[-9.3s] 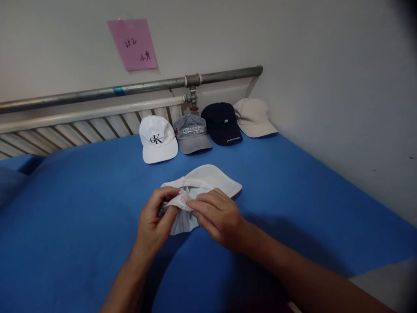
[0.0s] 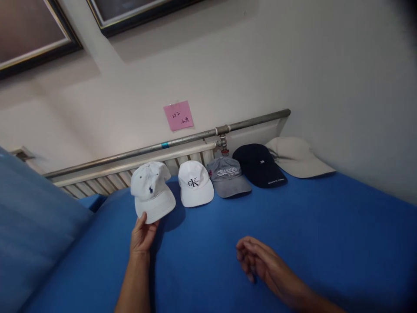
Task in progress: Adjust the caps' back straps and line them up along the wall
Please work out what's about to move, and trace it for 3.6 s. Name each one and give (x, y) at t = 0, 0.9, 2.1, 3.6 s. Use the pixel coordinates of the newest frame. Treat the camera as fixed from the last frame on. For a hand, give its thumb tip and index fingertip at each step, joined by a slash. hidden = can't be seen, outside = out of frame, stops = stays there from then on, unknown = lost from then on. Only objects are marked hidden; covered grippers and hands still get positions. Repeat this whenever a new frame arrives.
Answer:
white cap with navy polo player logo: (152, 191) (163, 187) (163, 187) (167, 193)
left hand: (147, 213)/(142, 201) (155, 201)/(155, 194) (169, 196)/(157, 192) (228, 223)/(224, 217)
right hand: (243, 239)/(239, 250) (235, 255)/(237, 264) (234, 263)/(236, 269) (252, 231)/(248, 229)

